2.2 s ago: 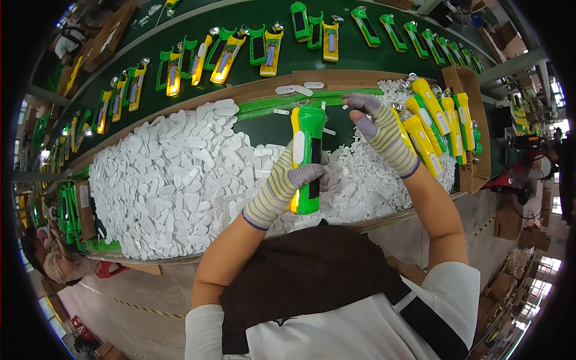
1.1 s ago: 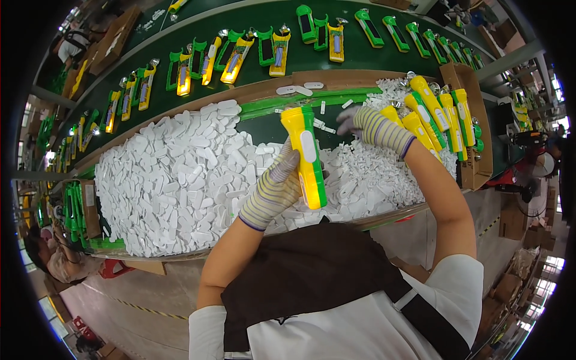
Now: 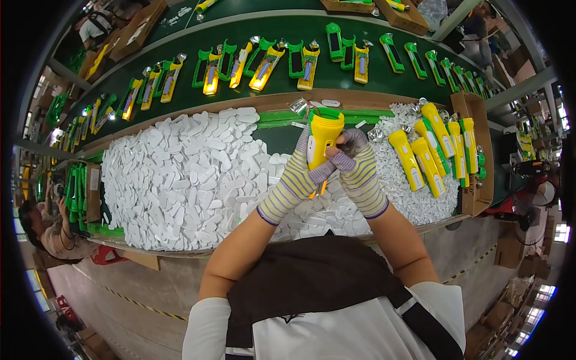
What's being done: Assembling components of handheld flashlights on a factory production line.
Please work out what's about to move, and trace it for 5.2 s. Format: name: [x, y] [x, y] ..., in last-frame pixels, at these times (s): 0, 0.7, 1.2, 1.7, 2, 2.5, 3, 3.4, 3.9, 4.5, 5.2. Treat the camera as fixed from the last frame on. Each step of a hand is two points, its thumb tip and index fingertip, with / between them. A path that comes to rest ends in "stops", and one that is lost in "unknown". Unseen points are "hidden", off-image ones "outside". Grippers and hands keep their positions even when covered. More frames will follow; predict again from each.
yellow and green flashlight: [322, 147] [384, 71] [340, 40] stops
yellow and green flashlight: [358, 62] [358, 62] [354, 50] [342, 140] [308, 200] [246, 182] [247, 176] [271, 167] [281, 150] [282, 157] [337, 173]
yellow and green flashlight: [335, 42] [335, 42] [369, 48] stops
white oval plastic cover: hidden hidden hidden hidden hidden hidden [293, 166] [294, 148] [280, 165] [265, 148] [338, 166]
left hand: [335, 163]/[321, 121] [376, 65]/[380, 77] [356, 76]/[349, 46] [300, 134]/[309, 118] [291, 175]/[322, 173] [225, 177]/[249, 172] [238, 165]/[251, 161] [282, 163]/[281, 149] [296, 168]/[277, 132] [273, 146]/[286, 137] [352, 192]/[344, 143]
right hand: [330, 151]/[336, 143] [382, 97]/[373, 90] [374, 57]/[377, 52] [356, 116]/[340, 117] [308, 157]/[319, 144] [282, 164]/[281, 155] [291, 167]/[292, 162] [302, 146]/[297, 129] [279, 160]/[277, 107] [305, 182]/[309, 159] [342, 126]/[332, 138]

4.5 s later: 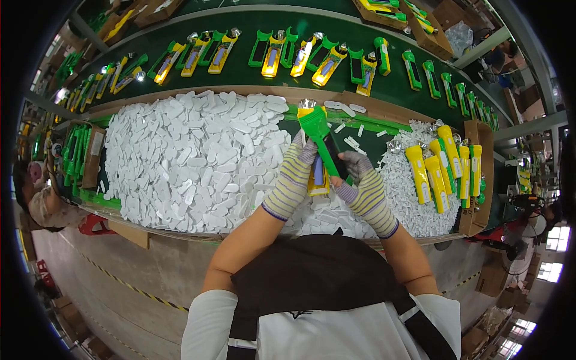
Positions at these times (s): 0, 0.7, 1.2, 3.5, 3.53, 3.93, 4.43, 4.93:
yellow and green flashlight: [320, 149] [373, 174] [329, 152] [387, 63] stops
yellow and green flashlight: [364, 73] [364, 73] [364, 73] [260, 153] [250, 159] [244, 155] [278, 153] [299, 145]
white oval plastic cover: [302, 138] [373, 168] [341, 142] hidden hidden hidden hidden hidden
white oval plastic cover: hidden hidden hidden hidden hidden hidden [292, 124] [295, 152]
left hand: [315, 138]/[323, 132] [379, 195]/[377, 148] [338, 154]/[341, 147] [256, 157]/[278, 147] [246, 164]/[266, 150] [224, 146]/[244, 141] [285, 149]/[287, 138] [311, 159]/[301, 129]
right hand: [335, 179]/[341, 157] [391, 131]/[371, 141] [363, 167]/[363, 160] [273, 193]/[275, 176] [270, 195]/[268, 177] [275, 104]/[278, 100] [300, 125]/[296, 106] [297, 155]/[283, 109]

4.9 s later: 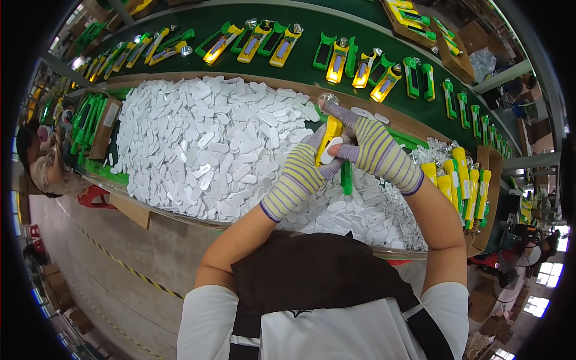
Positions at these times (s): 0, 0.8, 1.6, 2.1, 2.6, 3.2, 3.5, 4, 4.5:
yellow and green flashlight: [333, 144] [331, 152] [354, 160] [374, 189] [359, 172] [361, 163] [358, 160] [404, 84] [416, 83]
yellow and green flashlight: [384, 82] [384, 82] [384, 82] [384, 82] [384, 82] [384, 82] [384, 82] [415, 84] [431, 114]
white oval plastic cover: [331, 150] hidden [347, 151] [373, 182] [367, 163] [351, 162] [349, 154] [409, 81] hidden
left hand: [342, 160]/[335, 129] [325, 135]/[338, 137] [374, 177]/[362, 142] [380, 206]/[379, 182] [360, 173]/[366, 167] [370, 184]/[366, 148] [368, 168]/[363, 143] [412, 98]/[407, 70] [420, 103]/[427, 105]
right hand: [333, 154]/[324, 105] [340, 182]/[350, 167] [394, 141]/[394, 120] [386, 139]/[371, 154] [376, 182]/[379, 176] [369, 166]/[371, 163] [378, 147]/[383, 130] [411, 84]/[433, 78] [436, 111]/[447, 86]

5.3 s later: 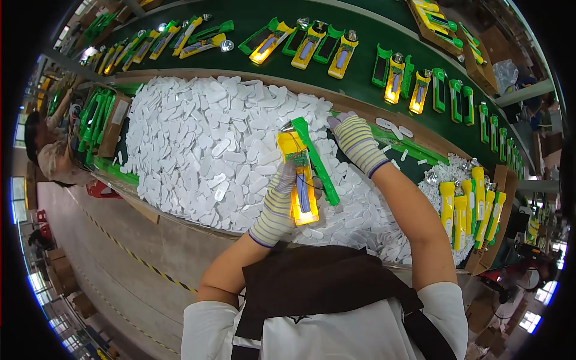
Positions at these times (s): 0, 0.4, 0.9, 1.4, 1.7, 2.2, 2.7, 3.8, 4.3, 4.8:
yellow and green flashlight: [302, 175] [329, 187] [360, 203] [355, 182] [361, 181] [419, 214] [384, 189] [406, 153] [437, 71] [447, 99]
yellow and green flashlight: [419, 93] [419, 93] [419, 93] [419, 93] [419, 93] [419, 93] [419, 93] [419, 93] [468, 99] [432, 146]
white oval plastic cover: hidden [352, 164] [348, 195] [352, 179] [354, 170] [411, 204] [387, 175] hidden hidden hidden
left hand: [282, 162]/[305, 166] [343, 181]/[343, 176] [361, 204]/[363, 173] [356, 173]/[362, 162] [351, 171]/[359, 155] [403, 228]/[413, 184] [387, 191]/[384, 175] [409, 163]/[404, 137] [439, 92]/[437, 67] [426, 137]/[437, 140]
right hand: [336, 132]/[333, 124] [369, 169]/[360, 161] [367, 201]/[355, 194] [367, 206]/[380, 184] [360, 214]/[370, 182] [436, 173]/[417, 173] [395, 195]/[397, 192] [418, 132]/[421, 128] [462, 106]/[471, 100] [438, 162]/[444, 138]

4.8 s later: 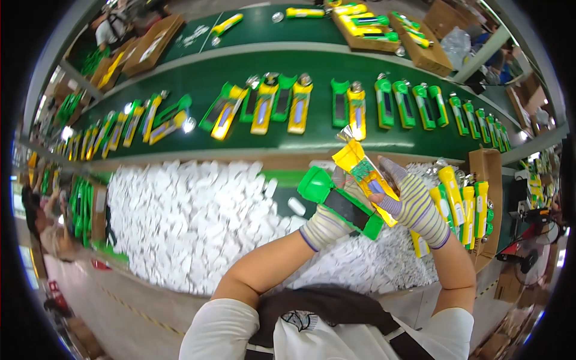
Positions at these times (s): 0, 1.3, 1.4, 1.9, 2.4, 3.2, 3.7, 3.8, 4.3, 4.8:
yellow and green flashlight: [358, 186] [263, 239] [264, 237] [284, 245] [309, 281] [287, 252] [285, 255] [286, 253] [337, 273] [332, 270]
white oval plastic cover: hidden [269, 240] [273, 242] [293, 245] hidden hidden [285, 236] [280, 234] [336, 251] [337, 239]
left hand: [358, 172]/[379, 166] [285, 247]/[274, 220] [290, 251]/[278, 218] [308, 255]/[294, 221] [317, 271]/[330, 260] [284, 231]/[299, 227] [274, 243]/[307, 224] [269, 238]/[305, 224] [352, 271]/[354, 242] [324, 255]/[342, 237]
right hand: [375, 198]/[384, 162] [268, 244]/[283, 238] [275, 248]/[287, 242] [288, 253]/[307, 247] [346, 201]/[323, 208] [323, 260]/[330, 243] [308, 270]/[309, 244] [310, 270]/[311, 244] [351, 248]/[345, 225] [377, 223]/[372, 221]

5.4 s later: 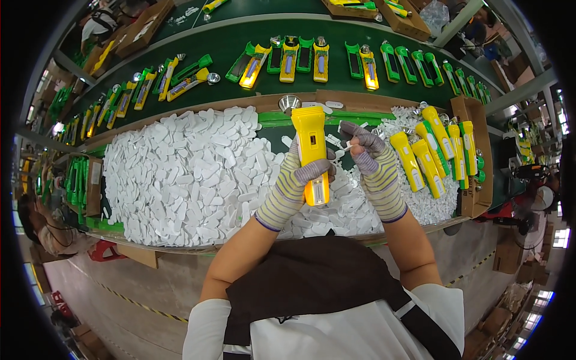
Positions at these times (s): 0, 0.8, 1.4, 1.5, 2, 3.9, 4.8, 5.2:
yellow and green flashlight: [312, 155] [335, 134] [352, 43] [351, 49] [357, 53] stops
yellow and green flashlight: [365, 67] [365, 67] [367, 75] [384, 63] [322, 138] [304, 150] [289, 148] [337, 177]
white oval plastic cover: hidden hidden hidden hidden hidden [290, 155] [280, 144] [337, 168]
left hand: [327, 164]/[319, 136] [346, 160]/[338, 121] [364, 65]/[349, 45] [363, 72]/[351, 53] [305, 117]/[328, 113] [307, 159]/[307, 146] [270, 144]/[294, 138] [352, 196]/[346, 148]
right hand: [350, 152]/[350, 144] [338, 136]/[350, 132] [365, 72]/[385, 64] [383, 64]/[400, 50] [331, 128]/[340, 102] [298, 159]/[311, 154] [302, 178]/[304, 154] [337, 127]/[327, 128]

